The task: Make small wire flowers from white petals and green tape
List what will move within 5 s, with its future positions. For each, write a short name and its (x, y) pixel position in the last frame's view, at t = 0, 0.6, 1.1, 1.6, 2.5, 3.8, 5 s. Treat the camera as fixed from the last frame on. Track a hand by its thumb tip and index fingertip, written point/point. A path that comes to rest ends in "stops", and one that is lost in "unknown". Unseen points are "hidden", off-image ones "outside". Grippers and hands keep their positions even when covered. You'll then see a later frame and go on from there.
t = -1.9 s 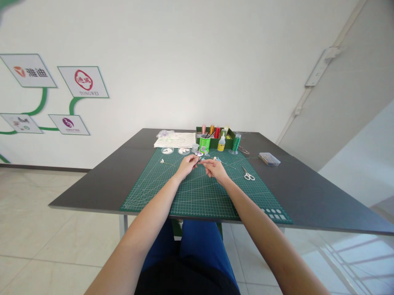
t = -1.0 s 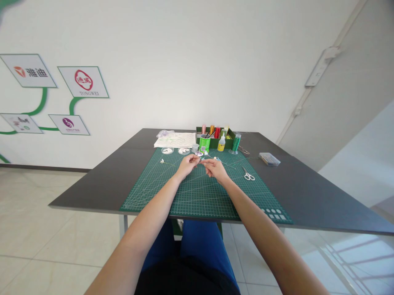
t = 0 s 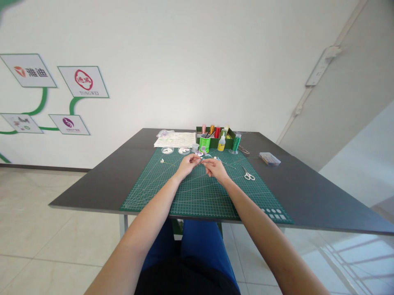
dark stick with pale blue flower: (200, 158) (201, 158) (200, 158) (199, 156) (201, 157) (203, 163) (202, 168)

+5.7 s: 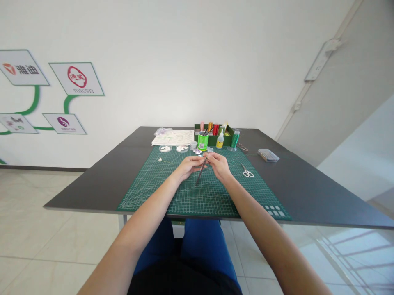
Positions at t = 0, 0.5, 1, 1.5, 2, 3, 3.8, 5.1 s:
dark stick with pale blue flower: (203, 166) (202, 165) (200, 165) (200, 166) (199, 166) (199, 166) (182, 144) (156, 151)
left hand: (205, 161)/(206, 160) (205, 161)/(205, 161) (206, 162)/(204, 161) (205, 161)/(204, 162) (204, 159)/(203, 161) (205, 162)/(204, 165) (182, 139)/(182, 143) (159, 152)/(158, 154)
right hand: (207, 155)/(205, 156) (207, 156)/(204, 157) (205, 158)/(207, 158) (205, 158)/(205, 158) (207, 156)/(205, 155) (204, 159)/(203, 158) (210, 154)/(204, 157) (231, 153)/(234, 154)

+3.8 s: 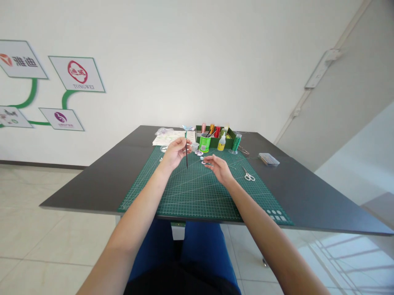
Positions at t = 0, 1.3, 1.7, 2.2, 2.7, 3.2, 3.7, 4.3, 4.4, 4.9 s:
dark stick with pale blue flower: (187, 146) (158, 151) (161, 151) (188, 167) (177, 157) (169, 150) (165, 141) (203, 146) (211, 148) (239, 153)
left hand: (187, 140)/(186, 144) (161, 152)/(160, 154) (164, 151)/(162, 154) (194, 160)/(191, 163) (181, 151)/(178, 155) (175, 145)/(170, 149) (169, 142)/(166, 145) (203, 149)/(202, 152) (210, 150)/(209, 152) (245, 147)/(244, 150)
right hand: (213, 156)/(207, 159) (233, 156)/(236, 157) (227, 148)/(231, 149) (199, 166)/(196, 167) (202, 168)/(202, 167) (217, 179)/(213, 176) (263, 160)/(275, 152) (249, 159)/(250, 161) (250, 159)/(250, 160) (250, 155)/(253, 157)

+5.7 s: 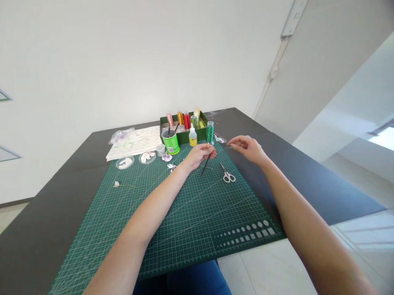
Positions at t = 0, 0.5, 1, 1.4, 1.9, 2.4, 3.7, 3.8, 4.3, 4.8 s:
dark stick with pale blue flower: (210, 154) (208, 157) (200, 165) (180, 186) (152, 211) (132, 201) (151, 177) (151, 177) (151, 179) (155, 184)
small clear plastic box: (251, 141) (247, 142) (228, 140) (209, 148) (205, 159) stops
left hand: (217, 149)/(213, 152) (215, 150)/(212, 152) (211, 158)/(207, 161) (194, 180)/(191, 180) (159, 206)/(162, 202) (138, 202)/(140, 199) (150, 178)/(153, 178) (151, 178)/(153, 179) (151, 180)/(150, 174) (156, 183)/(159, 184)
right hand: (231, 145)/(231, 145) (243, 144)/(252, 138) (227, 146)/(233, 133) (207, 155)/(211, 146) (179, 193)/(175, 180) (146, 205)/(148, 205) (164, 186)/(165, 187) (165, 185)/(165, 185) (163, 188)/(163, 188) (166, 185)/(165, 185)

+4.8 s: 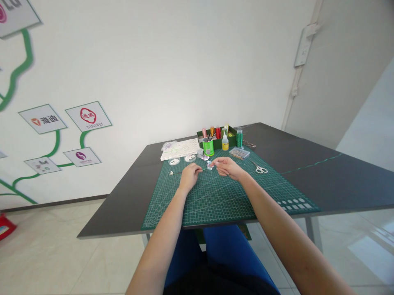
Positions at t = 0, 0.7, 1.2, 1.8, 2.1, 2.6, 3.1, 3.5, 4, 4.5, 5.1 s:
dark stick with pale blue flower: (201, 170) (205, 171) (202, 167) (199, 164) (199, 165) (199, 165) (201, 169) (205, 172) (208, 175) (208, 172) (205, 167)
left hand: (202, 170)/(203, 171) (208, 169)/(208, 173) (201, 165)/(201, 167) (197, 166)/(199, 166) (197, 166)/(199, 166) (196, 165)/(198, 166) (201, 170)/(203, 171) (207, 173)/(208, 175) (209, 174)/(210, 176) (209, 172)/(210, 174) (206, 167)/(206, 168)
right hand: (214, 163)/(211, 167) (214, 160)/(209, 161) (209, 168)/(205, 169) (209, 171)/(207, 174) (209, 171)/(207, 175) (208, 173)/(204, 178) (210, 173)/(204, 177) (213, 167)/(206, 169) (216, 163)/(207, 162) (215, 164)/(208, 164) (214, 169)/(208, 168)

